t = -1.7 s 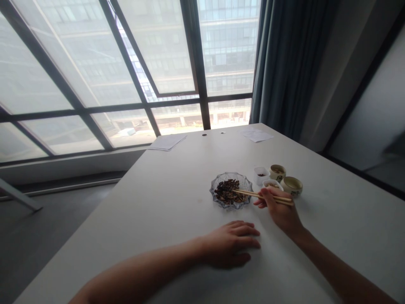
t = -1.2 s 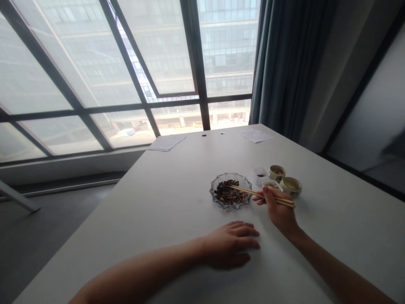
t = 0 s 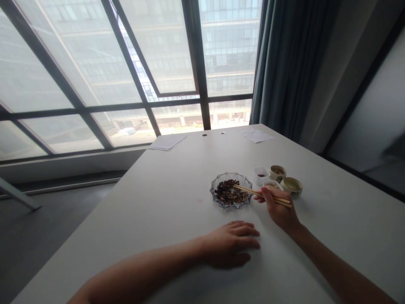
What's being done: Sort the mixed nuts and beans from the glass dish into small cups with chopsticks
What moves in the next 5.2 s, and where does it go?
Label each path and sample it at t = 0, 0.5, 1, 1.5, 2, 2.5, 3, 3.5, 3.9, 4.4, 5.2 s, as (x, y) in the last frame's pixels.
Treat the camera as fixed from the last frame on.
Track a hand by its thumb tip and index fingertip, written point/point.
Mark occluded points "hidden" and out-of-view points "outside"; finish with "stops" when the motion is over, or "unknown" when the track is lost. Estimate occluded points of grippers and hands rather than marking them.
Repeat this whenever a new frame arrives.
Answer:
pair of wooden chopsticks: (263, 195) (288, 183) (264, 195) (260, 195) (286, 184) (265, 192) (271, 188) (257, 194) (292, 183) (261, 192) (267, 195)
right hand: (261, 187)/(255, 195) (286, 175)/(280, 179) (258, 189)/(255, 198) (255, 189)/(253, 201) (285, 176)/(277, 181) (261, 187)/(258, 194) (267, 183)/(262, 188) (253, 190)/(249, 196) (287, 173)/(283, 180) (255, 190)/(255, 197) (261, 190)/(263, 201)

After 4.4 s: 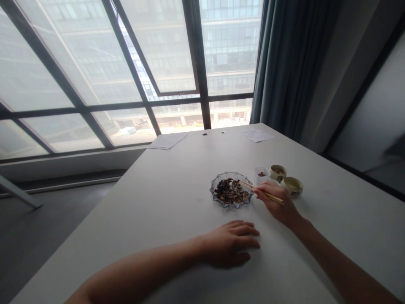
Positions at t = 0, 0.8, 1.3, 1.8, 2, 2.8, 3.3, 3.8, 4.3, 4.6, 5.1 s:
pair of wooden chopsticks: (261, 192) (267, 195) (261, 197) (263, 193) (260, 194) (270, 191) (255, 193) (273, 187) (269, 192) stops
right hand: (255, 190)/(255, 196) (261, 190)/(263, 201) (254, 194)/(256, 203) (256, 189)/(255, 193) (253, 190)/(253, 196) (265, 183)/(263, 190) (249, 190)/(249, 196) (269, 183)/(266, 189) (266, 184)/(265, 193) (264, 188)/(267, 201) (266, 185)/(264, 195)

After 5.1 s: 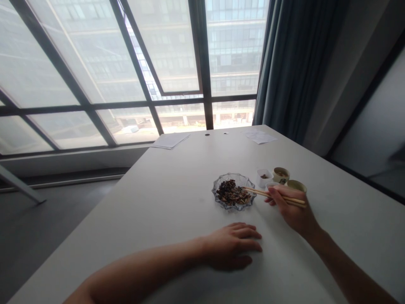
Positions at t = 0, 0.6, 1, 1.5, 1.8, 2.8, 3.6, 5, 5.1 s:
pair of wooden chopsticks: (275, 196) (286, 192) (263, 201) (268, 200) (266, 201) (288, 188) (270, 195) hidden hidden
left hand: (252, 266)/(263, 254) (252, 265)/(263, 254) (253, 265)/(263, 254) (253, 265)/(263, 254) (252, 266)/(264, 254) (252, 266)/(264, 254) (251, 265)/(263, 253) (276, 174)/(281, 175) (275, 172)/(278, 170)
right hand: (270, 187)/(267, 198) (278, 183)/(277, 191) (257, 196)/(262, 210) (261, 193)/(264, 206) (258, 195)/(263, 209) (281, 182)/(275, 187) (268, 188)/(263, 198) unknown

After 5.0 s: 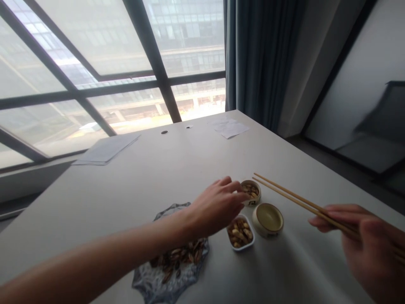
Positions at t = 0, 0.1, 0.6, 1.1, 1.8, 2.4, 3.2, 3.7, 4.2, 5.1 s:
pair of wooden chopsticks: hidden hidden (331, 224) (261, 203) (268, 215) outside (231, 295) (266, 274) (225, 301) (215, 298)
small white plastic cup with dark reddish nuts: (231, 207) (231, 206) (217, 191) (218, 201) (224, 200) (220, 213) stops
small reddish-brown nut: hidden hidden (230, 194) (226, 194) (220, 194) hidden hidden hidden hidden hidden
left hand: (243, 203)/(250, 201) (242, 197)/(247, 191) (219, 202)/(223, 189) (215, 183)/(213, 172) (222, 204)/(220, 191) (168, 241)/(177, 204) outside outside outside outside

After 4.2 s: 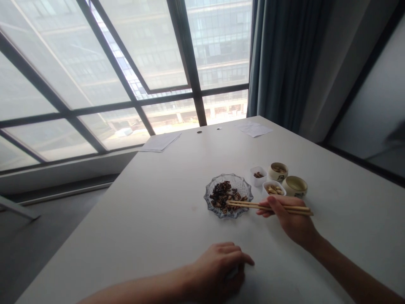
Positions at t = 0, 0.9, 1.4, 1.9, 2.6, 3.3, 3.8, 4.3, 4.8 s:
pair of wooden chopsticks: (270, 207) (263, 206) (298, 186) (268, 204) (304, 187) (267, 206) (300, 186) (264, 205) (298, 184)
right hand: (267, 196)/(260, 205) (256, 200)/(255, 216) (293, 175)/(286, 180) (264, 198)/(259, 203) (295, 176)/(290, 180) (263, 197)/(258, 207) (293, 177)/(286, 180) (258, 200)/(255, 210) (292, 175)/(286, 179)

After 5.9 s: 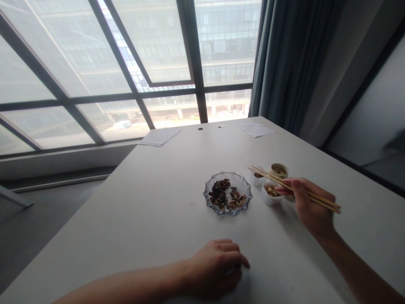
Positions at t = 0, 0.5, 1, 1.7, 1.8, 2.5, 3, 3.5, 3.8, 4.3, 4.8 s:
pair of wooden chopsticks: (295, 188) (259, 200) (304, 186) (263, 197) (271, 195) (262, 199) (290, 193) (264, 196) (255, 193) (301, 189) (253, 191)
right hand: (290, 179)/(283, 183) (253, 198)/(248, 202) (299, 177)/(292, 181) (260, 194)/(254, 199) (269, 191)/(262, 193) (256, 198)/(252, 200) (282, 186)/(275, 187) (259, 193)/(256, 199) (250, 190)/(248, 198) (291, 180)/(286, 183) (247, 189)/(245, 197)

